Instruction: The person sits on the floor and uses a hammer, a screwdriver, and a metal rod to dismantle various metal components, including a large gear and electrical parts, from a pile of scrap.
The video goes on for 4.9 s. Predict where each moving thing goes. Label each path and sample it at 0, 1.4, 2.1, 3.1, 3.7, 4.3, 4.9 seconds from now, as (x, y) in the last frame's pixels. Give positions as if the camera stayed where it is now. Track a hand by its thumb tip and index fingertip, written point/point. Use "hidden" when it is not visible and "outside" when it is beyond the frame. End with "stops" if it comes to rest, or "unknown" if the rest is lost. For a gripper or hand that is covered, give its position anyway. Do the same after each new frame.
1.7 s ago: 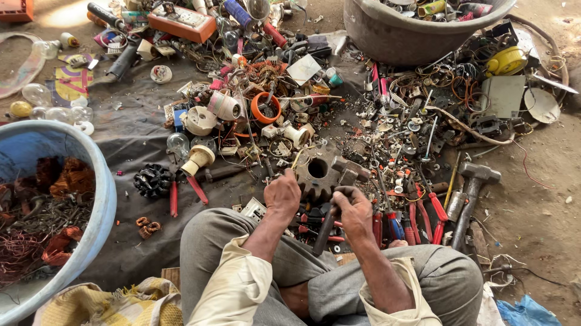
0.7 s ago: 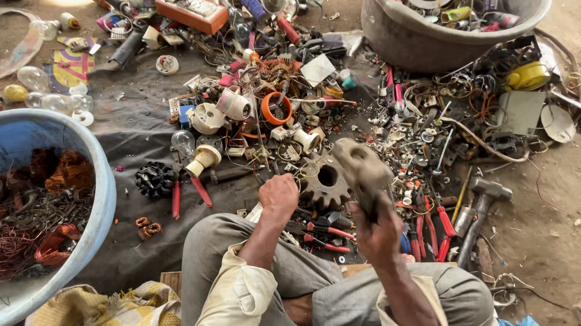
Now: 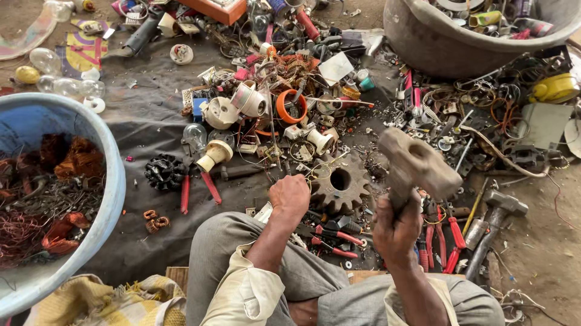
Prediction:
small sledge hammer with dark handle: (409, 181) (352, 181) (357, 183) (359, 209) (351, 194) stops
coiled brass wire piece: (310, 175) (310, 175) hidden (339, 193) (300, 172) (312, 166) (311, 166)
left hand: (300, 177)/(300, 188) (304, 185)/(303, 190) (306, 182)/(303, 189) (338, 198)/(338, 188) (293, 164)/(291, 163) (304, 160)/(302, 163) (305, 161)/(301, 166)
right hand: (380, 199)/(392, 188) (357, 193)/(363, 180) (355, 193)/(370, 188) (350, 196)/(343, 192) (349, 214)/(359, 208) (350, 210)/(361, 192) (351, 212)/(358, 194)

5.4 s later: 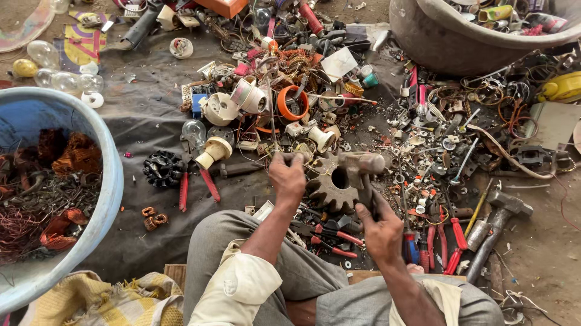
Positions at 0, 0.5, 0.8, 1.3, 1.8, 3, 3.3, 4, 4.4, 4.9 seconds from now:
small sledge hammer with dark handle: (364, 186) (364, 202) (359, 195) (359, 195) hidden (368, 200) (376, 185) (361, 193) (380, 182) (376, 182)
coiled brass wire piece: (310, 163) (305, 160) (306, 158) (290, 148) (276, 142) (313, 173) stops
left hand: (300, 155)/(299, 158) (283, 145)/(284, 147) (282, 145)/(285, 147) (260, 139)/(261, 138) (257, 137)/(259, 135) (306, 169)/(301, 172) (308, 169)/(303, 169) (309, 169)/(305, 170) (301, 167)/(298, 167) (301, 168)/(298, 174)
right hand: (361, 205)/(370, 189) (350, 212)/(367, 217) (351, 198)/(362, 188) (330, 174)/(335, 177) (290, 134)/(298, 117) (358, 207)/(357, 207) (368, 207)/(383, 184) (354, 209)/(364, 186) (373, 203)/(390, 181) (367, 202)/(381, 181)

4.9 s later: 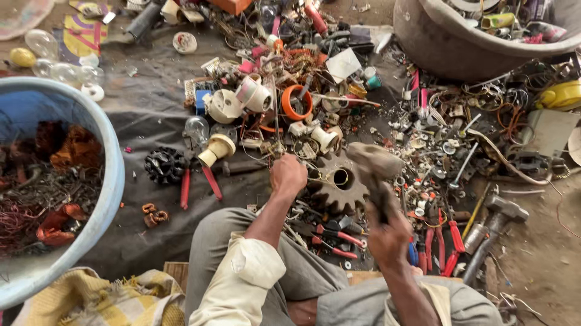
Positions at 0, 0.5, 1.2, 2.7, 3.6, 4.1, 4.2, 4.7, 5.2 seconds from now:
small sledge hammer with dark handle: (378, 183) (358, 186) (364, 186) (365, 195) stops
coiled brass wire piece: (313, 171) (314, 169) (314, 170) (348, 192) (340, 183) (354, 178) (355, 177) (351, 181) (352, 182)
left hand: (301, 167)/(298, 173) (303, 164)/(299, 166) (304, 162)/(302, 163) (340, 177)/(346, 183) (331, 175)/(335, 181) (342, 179)/(341, 182) (343, 179)/(342, 182) (346, 188)/(340, 179) (350, 193)/(350, 186)
right hand: (367, 203)/(382, 183) (359, 207)/(367, 190) (361, 202)/(372, 185) (369, 192)/(361, 184) (348, 193)/(359, 175) (356, 188)/(360, 170) (356, 187)/(359, 171) (355, 188)/(348, 181) (359, 186)/(352, 181)

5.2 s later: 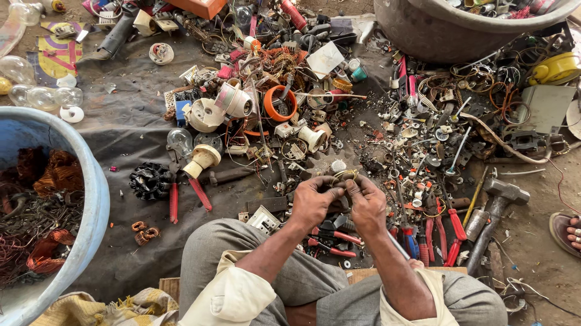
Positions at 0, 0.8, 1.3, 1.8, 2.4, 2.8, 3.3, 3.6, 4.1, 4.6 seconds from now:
small sledge hammer with dark handle: (356, 192) (365, 177) (354, 175) (352, 192) stops
coiled brass wire piece: (343, 177) (309, 173) (310, 171) (307, 169) (330, 210) (331, 228) (332, 237) (336, 232) (338, 233) (379, 155)
left hand: (341, 189)/(341, 182) (299, 176)/(298, 184) (301, 171)/(300, 180) (305, 166)/(309, 166) (317, 212)/(322, 222) (319, 223)/(322, 235) (328, 234)/(331, 252) (326, 232)/(331, 241) (332, 227)/(329, 222) (302, 190)/(304, 192)
right hand: (350, 181)/(343, 176) (355, 202)/(362, 188) (347, 196)/(351, 185) (345, 204)/(353, 211) (337, 216)/(330, 211) (334, 240)/(329, 233) (334, 249)/(333, 247) (343, 242)/(336, 238) (348, 237)/(343, 227) (389, 149)/(388, 148)

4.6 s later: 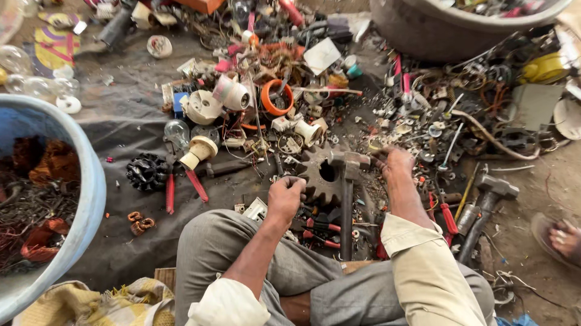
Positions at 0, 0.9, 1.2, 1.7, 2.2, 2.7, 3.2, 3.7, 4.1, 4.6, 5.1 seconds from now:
coiled brass wire piece: (378, 151) (378, 144) (378, 142) (386, 137) (386, 140) (388, 140) (388, 138) (388, 138) (366, 148) (304, 173) (296, 170)
left hand: (303, 181)/(305, 184) (311, 179)/(312, 182) (313, 180)/(314, 183) (313, 179)/(315, 185) (314, 178)/(315, 183) (314, 179)/(316, 184) (315, 180)/(316, 185) (315, 180)/(317, 185) (319, 173)/(316, 168) (301, 170)/(299, 168) (290, 168)/(285, 168)
right hand: (388, 145)/(386, 144) (389, 141)/(387, 141) (389, 139)/(389, 138) (385, 142)/(388, 135) (387, 142)/(394, 134) (386, 143)/(393, 136) (388, 142)/(394, 134) (389, 142)/(395, 135) (381, 151)/(381, 136) (347, 205)/(362, 190) (347, 191)/(344, 196)

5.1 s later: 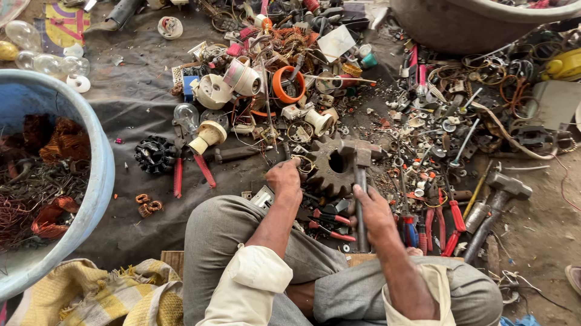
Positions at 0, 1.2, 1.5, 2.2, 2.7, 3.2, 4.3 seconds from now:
coiled brass wire piece: (305, 164) (307, 158) (314, 161) (338, 177) (337, 176) (334, 183) (41, 200)
left hand: (299, 161)/(293, 161) (299, 154)/(301, 153) (306, 155)/(310, 157) (331, 170)/(334, 172) (331, 169)/(333, 171) (336, 182)/(342, 185) (47, 188)/(29, 189)
right hand: (357, 188)/(353, 192) (356, 193)/(363, 183) (353, 197)/(368, 181) (360, 181)/(351, 179) (363, 182)/(353, 178) (352, 190)/(343, 182) (358, 184)/(356, 178)

